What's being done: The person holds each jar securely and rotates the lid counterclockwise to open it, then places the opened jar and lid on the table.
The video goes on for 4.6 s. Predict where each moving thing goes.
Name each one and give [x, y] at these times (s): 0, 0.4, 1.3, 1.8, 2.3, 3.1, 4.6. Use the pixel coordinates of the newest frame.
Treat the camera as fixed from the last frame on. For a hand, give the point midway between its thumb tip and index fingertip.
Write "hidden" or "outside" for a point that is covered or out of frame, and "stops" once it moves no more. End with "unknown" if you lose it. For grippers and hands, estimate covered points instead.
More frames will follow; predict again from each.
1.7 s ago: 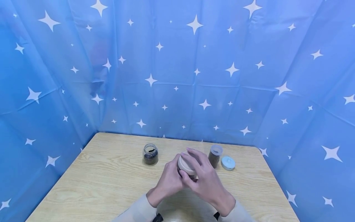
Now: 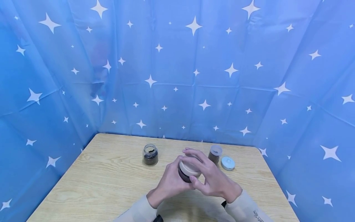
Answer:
wide glass jar of dark tea: [185, 175] [185, 173] [185, 173] [185, 173] [185, 175] [185, 175] [183, 167]
beige round lid: [190, 166] [190, 164] [188, 164] [188, 164] [190, 166] [190, 167] [210, 161]
right hand: [189, 167] [191, 162] [187, 162] [187, 162] [188, 167] [189, 167] [208, 160]

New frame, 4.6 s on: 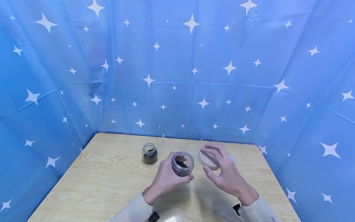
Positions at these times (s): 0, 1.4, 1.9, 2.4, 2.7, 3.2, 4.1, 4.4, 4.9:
wide glass jar of dark tea: [183, 165] [179, 154] [178, 153] stops
beige round lid: [209, 160] [225, 168] [226, 170] [227, 171] [226, 173] [226, 175] stops
left hand: [193, 166] [189, 155] [187, 154] [186, 153] [186, 153] [186, 153] stops
right hand: [207, 158] [224, 166] [224, 168] [225, 170] [226, 172] [226, 174] stops

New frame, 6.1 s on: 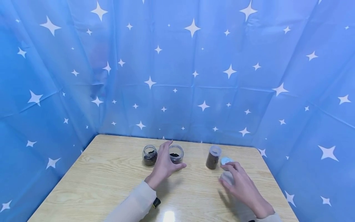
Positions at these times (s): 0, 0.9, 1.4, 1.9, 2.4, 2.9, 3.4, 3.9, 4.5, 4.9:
slim clear plastic jar of dark tea: [213, 160] [213, 160] [213, 160] [213, 160] [213, 158] [212, 159] [211, 160] [207, 160] [202, 163] [195, 165]
translucent plastic lid: [215, 151] [215, 151] [215, 151] [215, 151] [215, 151] [215, 152] [214, 154] [210, 154] [205, 155] [198, 158]
left hand: [182, 152] [210, 154] [211, 156] [216, 156] [218, 157] [219, 158] [218, 162] [216, 161] [210, 165] [204, 169]
right hand: [224, 173] [234, 166] [233, 162] [229, 158] [224, 155] [221, 155] [218, 156] [214, 156] [209, 156] [202, 157]

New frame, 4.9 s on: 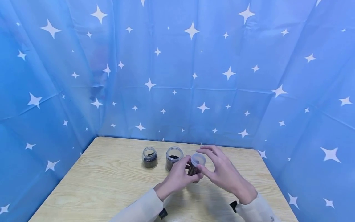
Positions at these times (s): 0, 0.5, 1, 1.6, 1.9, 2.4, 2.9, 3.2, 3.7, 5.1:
slim clear plastic jar of dark tea: [195, 167] [185, 170] [182, 170] [183, 173] [182, 173] [184, 175] [184, 176] [184, 176] [185, 178] [185, 180]
translucent plastic lid: [198, 160] [190, 162] [186, 162] [186, 164] [185, 164] [187, 166] [187, 168] [187, 168] [188, 169] [188, 172]
left hand: [204, 170] [196, 170] [193, 170] [195, 171] [194, 171] [196, 174] [197, 178] [198, 180] [199, 182] [199, 184]
right hand: [202, 159] [189, 162] [185, 162] [184, 164] [183, 165] [185, 167] [184, 168] [184, 169] [185, 171] [186, 174]

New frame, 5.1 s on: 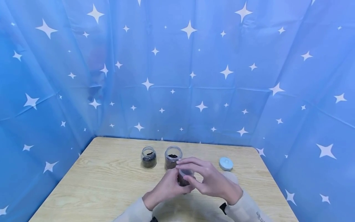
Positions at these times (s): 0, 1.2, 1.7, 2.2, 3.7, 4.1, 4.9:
left hand: [198, 182] [195, 175] [195, 176] [198, 174] [197, 174] [196, 175] [198, 177]

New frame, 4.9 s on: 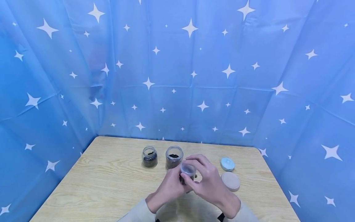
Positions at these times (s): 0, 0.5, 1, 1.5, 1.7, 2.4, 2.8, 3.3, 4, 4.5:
right hand: [187, 169] [186, 169] [187, 173] [185, 173] [184, 172] [186, 172] [187, 171] [187, 172] [187, 174] [191, 178]

